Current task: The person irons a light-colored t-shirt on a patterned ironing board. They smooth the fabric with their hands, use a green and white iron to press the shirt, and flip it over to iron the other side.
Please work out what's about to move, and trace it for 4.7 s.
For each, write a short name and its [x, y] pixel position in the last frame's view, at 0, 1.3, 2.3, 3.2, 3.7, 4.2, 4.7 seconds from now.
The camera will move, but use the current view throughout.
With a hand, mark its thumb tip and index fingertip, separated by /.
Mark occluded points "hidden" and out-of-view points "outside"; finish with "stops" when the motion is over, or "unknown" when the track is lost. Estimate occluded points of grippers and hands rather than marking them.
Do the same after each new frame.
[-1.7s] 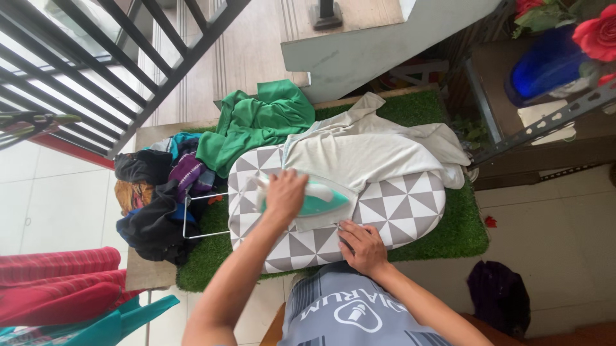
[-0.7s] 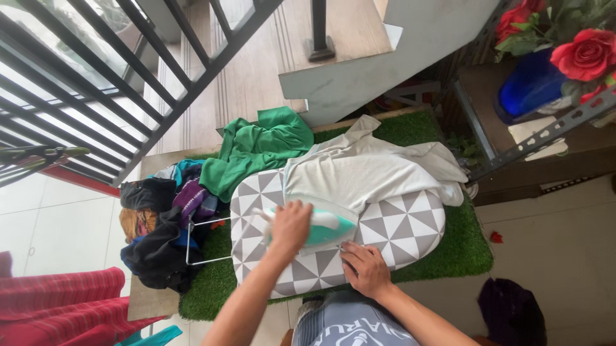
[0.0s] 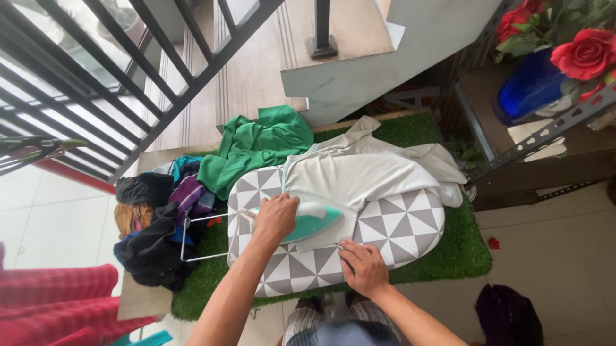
green and white iron: [302, 218] [287, 236] [327, 284] [126, 265] [63, 263] [148, 247] [184, 245]
left hand: [287, 211]/[291, 208] [296, 214]/[299, 210] [294, 231]/[298, 226] [172, 239]/[158, 233] [187, 233]/[168, 230] [209, 230]/[193, 225] [207, 229]/[193, 221]
right hand: [343, 260]/[340, 251] [350, 260]/[354, 246] [371, 231]/[382, 210] [369, 230]/[373, 213] [366, 229]/[369, 213] [359, 233]/[360, 217] [344, 238]/[341, 233]

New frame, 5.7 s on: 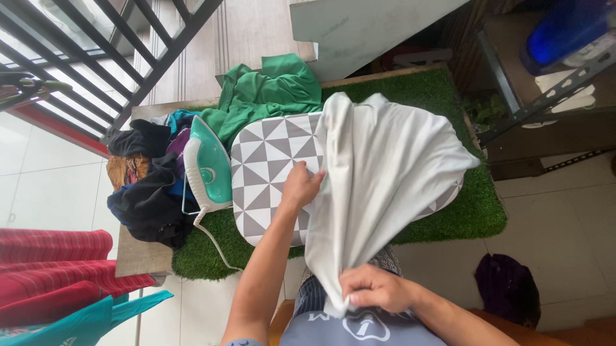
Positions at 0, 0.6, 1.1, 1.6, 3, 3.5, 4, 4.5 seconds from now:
light-colored surf print t-shirt: [385, 173] [390, 174] [369, 174] [296, 224] [316, 141] [321, 154] [311, 63] [325, 140]
left hand: [321, 172]/[302, 163] [327, 150]/[318, 142] [227, 169]/[225, 157] [119, 257]/[74, 250] [249, 177]/[251, 165] [236, 212]/[241, 197] [188, 57]/[189, 52] [246, 172]/[242, 171]
right hand: [351, 300]/[353, 303] [378, 303]/[384, 274] [403, 255]/[402, 234] [524, 265]/[500, 272] [411, 170]/[401, 162] [419, 183]/[407, 179] [439, 22]/[426, 21] [424, 143]/[423, 143]

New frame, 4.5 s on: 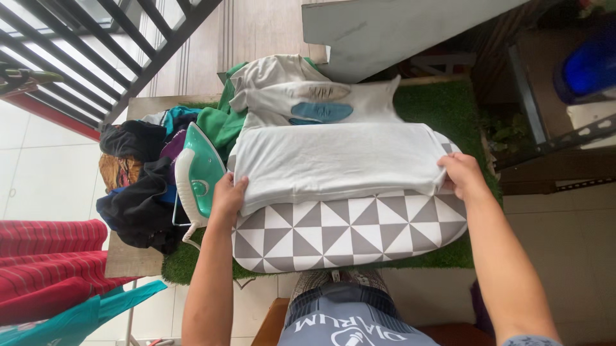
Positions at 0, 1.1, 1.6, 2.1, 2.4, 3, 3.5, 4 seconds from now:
green and white iron: [199, 177] [199, 177] [199, 177] [199, 177] [199, 177] [180, 173] [214, 228] [244, 206]
light-colored surf print t-shirt: [332, 144] [337, 150] stops
left hand: [247, 176]/[242, 174] [236, 214]/[226, 217] [268, 220]/[258, 210] [323, 262]/[319, 223] [266, 215]/[250, 193] [182, 189]/[169, 183] [217, 222]/[216, 204] [253, 196]/[235, 161]
right hand: [438, 159]/[436, 158] [453, 207]/[462, 208] [437, 208]/[446, 202] [359, 247]/[353, 216] [361, 249]/[354, 223] [366, 222]/[367, 200] [363, 222]/[365, 196] [362, 221]/[364, 195]

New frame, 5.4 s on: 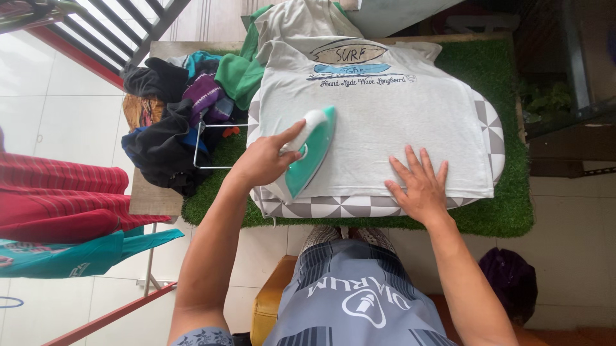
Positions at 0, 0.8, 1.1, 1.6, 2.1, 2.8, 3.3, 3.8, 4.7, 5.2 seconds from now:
green and white iron: [303, 154] [300, 162] [303, 161] [306, 142] [320, 160] [328, 156] [329, 149] [342, 155] [362, 136] [389, 147]
light-colored surf print t-shirt: [366, 106] [366, 106] [366, 106] [366, 106] [366, 106] [366, 106] [366, 106] [366, 106] [374, 93] [370, 99]
left hand: [299, 153]/[300, 115] [294, 159]/[292, 120] [289, 161]/[299, 122] [294, 143]/[304, 106] [300, 158]/[328, 125] [314, 150]/[321, 137] [318, 144]/[317, 132] [325, 145]/[328, 137] [346, 131]/[349, 124] [371, 136]/[374, 129]
right hand: [386, 183]/[390, 159] [384, 184]/[389, 160] [385, 183]/[390, 160] [385, 183]/[390, 160] [384, 186]/[389, 162] [461, 158]/[468, 139] [458, 158]/[479, 135] [456, 164]/[477, 140] [470, 186]/[489, 173] [476, 193]/[470, 200]

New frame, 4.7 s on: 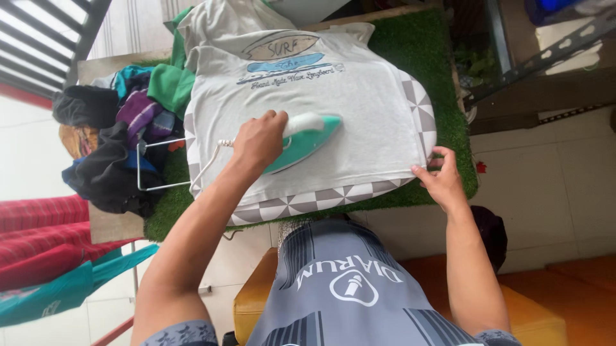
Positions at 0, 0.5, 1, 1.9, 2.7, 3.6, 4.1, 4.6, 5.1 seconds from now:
green and white iron: [296, 139] [325, 146] [347, 157] [365, 152] [316, 151] [248, 164] [273, 163] [317, 143] [343, 137]
light-colored surf print t-shirt: [300, 94] [299, 100] [302, 101] [297, 97] [301, 99] [298, 101] [305, 100] [307, 98] [306, 106]
left hand: [280, 137]/[282, 129] [306, 137]/[308, 130] [330, 144]/[335, 134] [352, 140]/[354, 133] [295, 146]/[298, 139] [226, 167]/[227, 159] [254, 158]/[254, 147] [298, 141]/[298, 132] [330, 142]/[326, 127]
right hand: [414, 167]/[431, 150] [422, 171]/[418, 178] [424, 154]/[427, 156] [399, 108]/[406, 110] [409, 159]/[421, 142] [418, 163]/[428, 149] [422, 160]/[424, 152] [420, 167]/[424, 150] [420, 168]/[422, 152]

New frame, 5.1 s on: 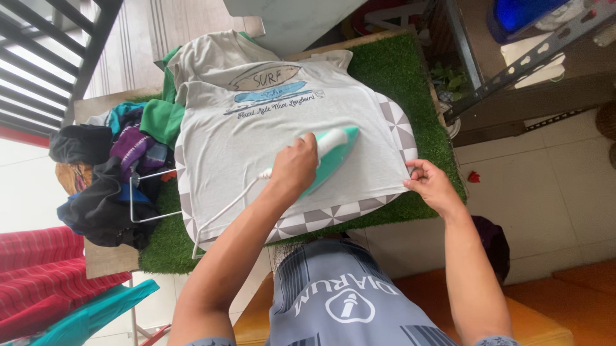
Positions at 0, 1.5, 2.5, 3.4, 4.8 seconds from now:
green and white iron: [323, 157] [365, 122] [311, 126] [295, 160] [282, 163]
light-colored surf print t-shirt: [284, 130] [282, 137] [281, 134] [275, 126] [272, 137]
left hand: [311, 162]/[306, 147] [388, 118]/[378, 125] [323, 115]/[316, 120] [303, 144]/[298, 149] [179, 116]/[178, 124]
right hand: [403, 181]/[404, 165] [369, 84]/[370, 86] [373, 78]/[377, 82] [375, 82]/[382, 76] [289, 167]/[296, 141]

